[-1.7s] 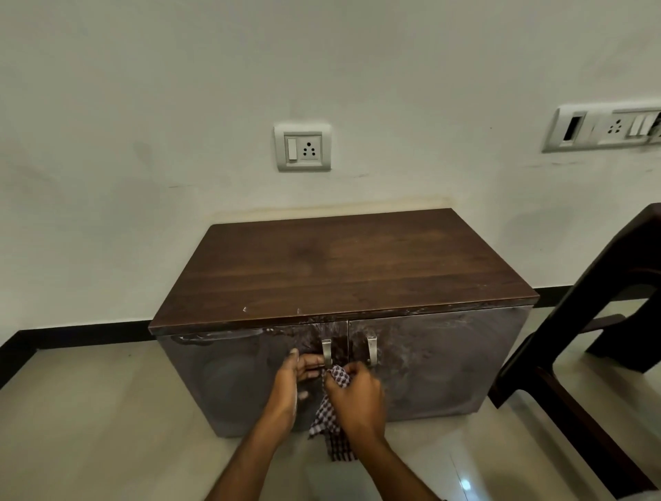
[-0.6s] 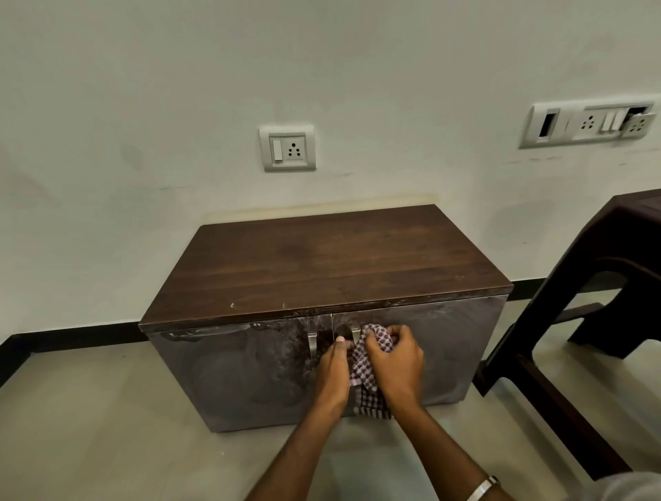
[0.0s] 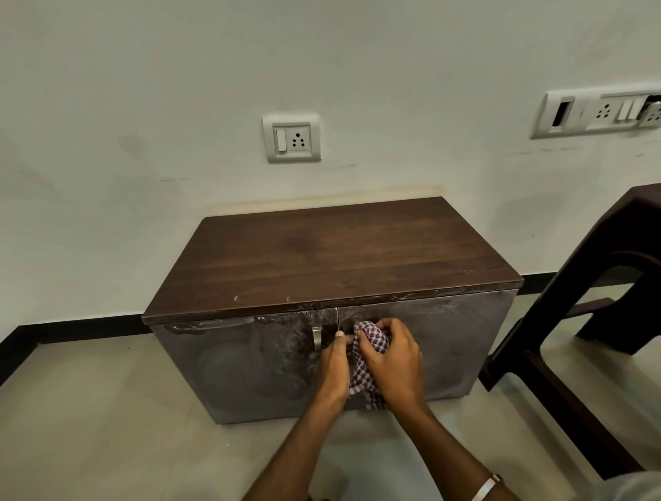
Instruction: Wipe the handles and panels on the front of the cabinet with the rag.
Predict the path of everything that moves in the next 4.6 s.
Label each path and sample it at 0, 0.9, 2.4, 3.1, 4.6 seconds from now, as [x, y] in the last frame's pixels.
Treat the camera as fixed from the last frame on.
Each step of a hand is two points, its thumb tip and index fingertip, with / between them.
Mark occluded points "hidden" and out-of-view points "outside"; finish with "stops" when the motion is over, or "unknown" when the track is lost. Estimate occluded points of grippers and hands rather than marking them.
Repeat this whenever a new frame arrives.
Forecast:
checkered rag: [366, 362] [368, 373] [364, 394] [354, 355] [280, 290]
left hand: [338, 331]/[364, 337] [334, 332]/[360, 341] [335, 335]/[361, 346] [333, 332]/[349, 333] [186, 307]/[186, 279]
right hand: [362, 331]/[376, 327] [359, 353]/[370, 343] [360, 357]/[370, 358] [345, 324]/[357, 318] [228, 300]/[233, 287]

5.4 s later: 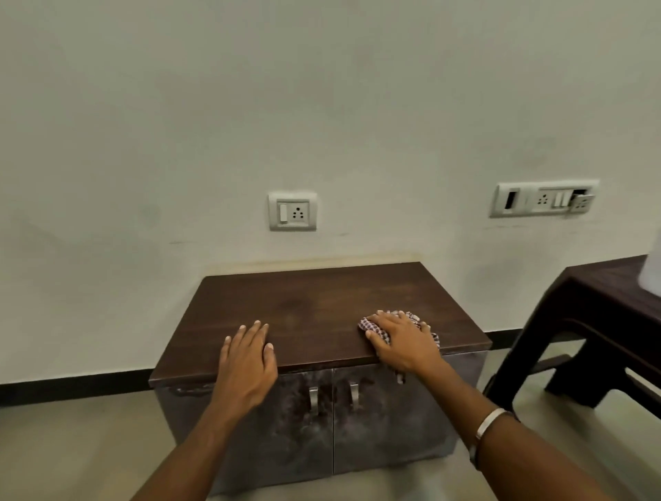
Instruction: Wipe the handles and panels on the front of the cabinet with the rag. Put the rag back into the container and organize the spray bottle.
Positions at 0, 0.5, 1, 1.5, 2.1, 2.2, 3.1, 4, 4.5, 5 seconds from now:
checkered rag: [398, 331] [440, 311] [400, 312] [433, 332] [562, 242] [592, 225] outside outside outside outside
left hand: [268, 342]/[266, 320] [304, 309]/[299, 292] [335, 290]/[329, 276] [387, 284]/[382, 267] [532, 245]/[521, 222] [557, 235]/[545, 213] outside outside outside outside
right hand: [368, 330]/[371, 313] [415, 302]/[423, 287] [376, 309]/[373, 290] [424, 323]/[415, 309] [558, 238]/[550, 218] [588, 224]/[581, 203] outside outside outside outside

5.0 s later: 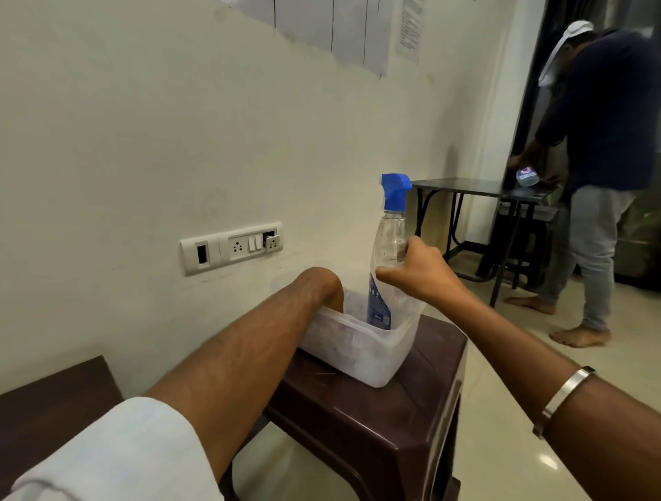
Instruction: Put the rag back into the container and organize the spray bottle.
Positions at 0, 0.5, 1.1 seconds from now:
left hand: [333, 323]/[322, 310] [336, 311]/[323, 302] [334, 303]/[320, 297]
right hand: [374, 270]/[395, 252] [366, 286]/[383, 264] [368, 281]/[394, 258]

